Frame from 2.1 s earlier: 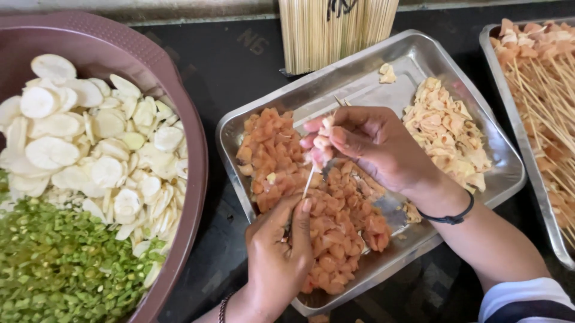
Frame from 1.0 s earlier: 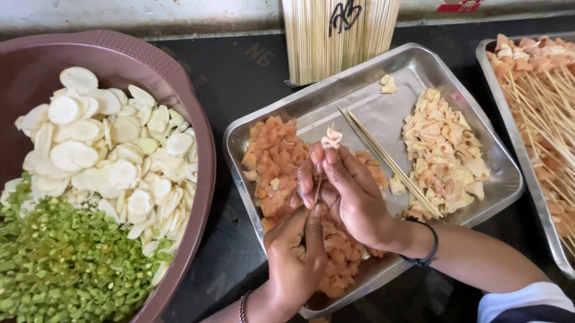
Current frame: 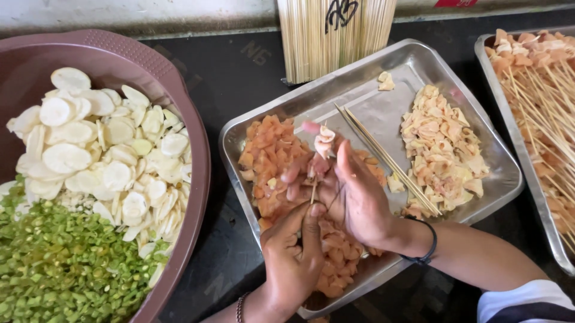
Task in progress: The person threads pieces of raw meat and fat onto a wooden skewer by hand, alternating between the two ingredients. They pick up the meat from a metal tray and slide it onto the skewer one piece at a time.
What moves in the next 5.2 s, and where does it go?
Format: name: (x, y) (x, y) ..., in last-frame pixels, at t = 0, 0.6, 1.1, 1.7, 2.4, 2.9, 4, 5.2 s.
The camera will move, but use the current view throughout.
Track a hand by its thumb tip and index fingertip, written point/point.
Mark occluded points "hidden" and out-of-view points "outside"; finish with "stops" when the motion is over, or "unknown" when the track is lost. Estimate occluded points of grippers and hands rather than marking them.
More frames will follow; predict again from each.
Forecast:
wooden skewer: (314, 193) (321, 195) (282, 179) (277, 180) (308, 190) (312, 192) (318, 196) (318, 199)
pale piece of fat: (324, 142) (328, 145) (282, 123) (274, 126) (319, 142) (326, 144) (328, 146) (330, 148)
piece of raw pink meat: hidden hidden hidden hidden (332, 117) (336, 112) (338, 112) (344, 113)
left hand: (316, 211)/(319, 207) (324, 212)/(326, 218) (286, 197)/(301, 192) (281, 197)/(297, 195) (309, 209)/(318, 208) (311, 212)/(319, 211) (313, 213)/(330, 221) (311, 216)/(329, 230)
right hand: (351, 142)/(304, 131) (341, 139)/(316, 154) (327, 116)/(311, 117) (315, 187)/(314, 181) (341, 126)/(325, 117) (346, 116)/(333, 116) (349, 116)/(332, 110) (354, 119)/(340, 112)

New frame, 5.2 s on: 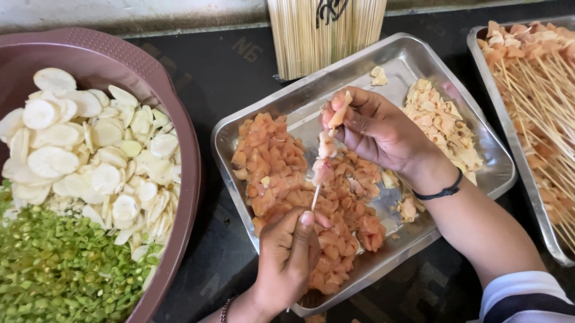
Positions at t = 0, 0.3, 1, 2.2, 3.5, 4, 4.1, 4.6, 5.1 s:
wooden skewer: (315, 197) (312, 195) (326, 203) (320, 205) (300, 198) (311, 195) (313, 196) (319, 197) (320, 196)
pale piece of fat: (327, 146) (321, 143) (345, 157) (325, 158) (293, 158) hidden hidden hidden hidden
piece of raw pink meat: (341, 110) (333, 110) (349, 135) (331, 128) (291, 134) (303, 133) (307, 131) (315, 128) hidden
left hand: (308, 214)/(327, 228) (306, 213)/(325, 225) (312, 221)/(323, 245) (316, 222)/(328, 239) (301, 215)/(317, 230) (312, 213)/(326, 231) (314, 213)/(327, 231) stops
right hand: (350, 116)/(336, 110) (356, 114)/(329, 113) (365, 144)/(355, 144) (342, 137)/(323, 158) (308, 171)/(276, 176) (311, 149)/(275, 151) (315, 149)/(289, 160) (324, 138)/(310, 154) (327, 130)/(308, 143)

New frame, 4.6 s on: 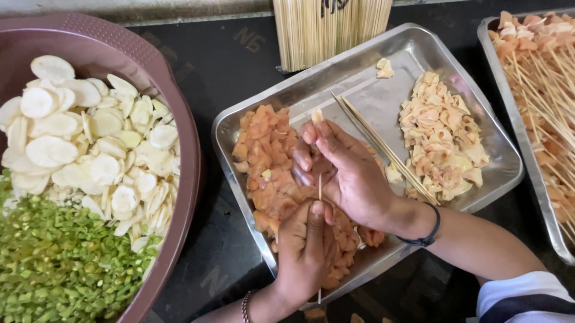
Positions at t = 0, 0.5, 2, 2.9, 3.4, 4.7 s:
wooden skewer: (320, 191) (322, 191) (313, 189) (323, 195) (308, 186) outside
pale piece of fat: hidden hidden (320, 145) (328, 154) (305, 142) hidden
piece of raw pink meat: (317, 120) hidden (326, 121) (330, 137) (306, 115) hidden
left hand: (318, 207)/(331, 227) (319, 208)/(331, 228) (311, 206)/(329, 218) (319, 212)/(336, 229) (302, 201)/(325, 216) (308, 202)/(284, 166)
right hand: (326, 131)/(311, 147) (330, 122)/(310, 136) (358, 90)/(299, 103) (344, 113)/(324, 135) (310, 127)/(286, 123) outside

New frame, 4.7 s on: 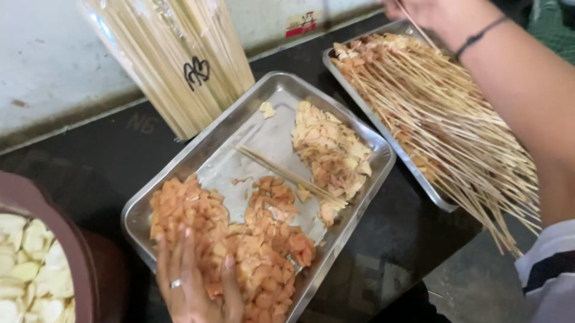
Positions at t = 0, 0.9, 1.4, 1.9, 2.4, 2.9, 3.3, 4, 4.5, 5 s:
wooden skewer: hidden hidden hidden hidden (196, 212) (158, 247) (159, 249) (162, 250) (171, 248) (173, 249)
left hand: (226, 254)/(187, 232) (233, 249)/(190, 225) (224, 251)/(175, 224) (229, 243)/(185, 218) (227, 248)/(198, 219) (165, 264)/(192, 261) (164, 266)/(192, 262) (168, 268)/(197, 266) (175, 267)/(203, 264) (177, 267)/(204, 265)

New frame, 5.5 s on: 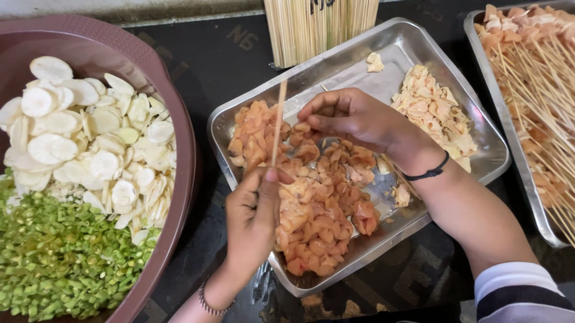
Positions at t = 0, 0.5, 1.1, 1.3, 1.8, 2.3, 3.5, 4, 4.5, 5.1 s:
wooden skewer: (274, 160) (296, 185) (299, 188) (300, 188) (309, 206) (297, 187) (325, 197) (303, 185) (303, 183) (296, 183)
piece of raw pink meat: (304, 127) (325, 111) (332, 119) (332, 120) (341, 153) (322, 122) (324, 151) (300, 144) (303, 144) (295, 157)
left hand: (273, 175)/(290, 185) (289, 204)/(308, 210) (294, 206)/(312, 211) (295, 205)/(312, 214) (305, 217)/(315, 233) (295, 205)/(312, 214) (324, 213)/(341, 226) (304, 204)/(322, 210) (306, 202)/(319, 199) (299, 202)/(314, 200)
right hand: (314, 122)/(301, 119) (335, 109)/(319, 104) (339, 124)/(329, 114) (340, 125)/(329, 117) (349, 157)/(335, 153) (335, 93)/(300, 93) (337, 119)/(321, 148) (339, 125)/(278, 121) (313, 133)/(288, 138) (322, 107)/(293, 110)

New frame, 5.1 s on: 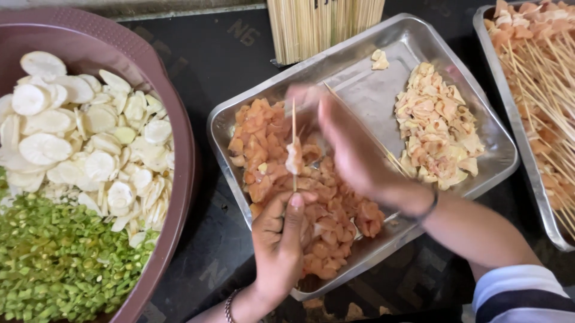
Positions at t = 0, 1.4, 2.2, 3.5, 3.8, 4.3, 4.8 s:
wooden skewer: (295, 182) (293, 189) (299, 194) (303, 198) (290, 189) (298, 192) (305, 197)
piece of raw pink meat: (294, 156) (294, 163) (303, 168) (308, 171) (291, 162) (302, 167) (310, 172)
pale piece of fat: hidden (323, 83) (313, 103) (316, 127) (292, 119) (300, 118) (314, 105)
left hand: (298, 202)/(313, 200) (293, 206)/(310, 210) (297, 210)/(315, 215) (301, 214)/(320, 219) (292, 207)/(309, 202) (298, 208)/(316, 208) (304, 212)/(322, 215)
right hand: (323, 104)/(292, 107) (336, 91)/(320, 85) (319, 116)/(310, 102) (325, 137)/(325, 131) (325, 111)/(316, 146) (324, 110)/(309, 123) (328, 108)/(316, 95)

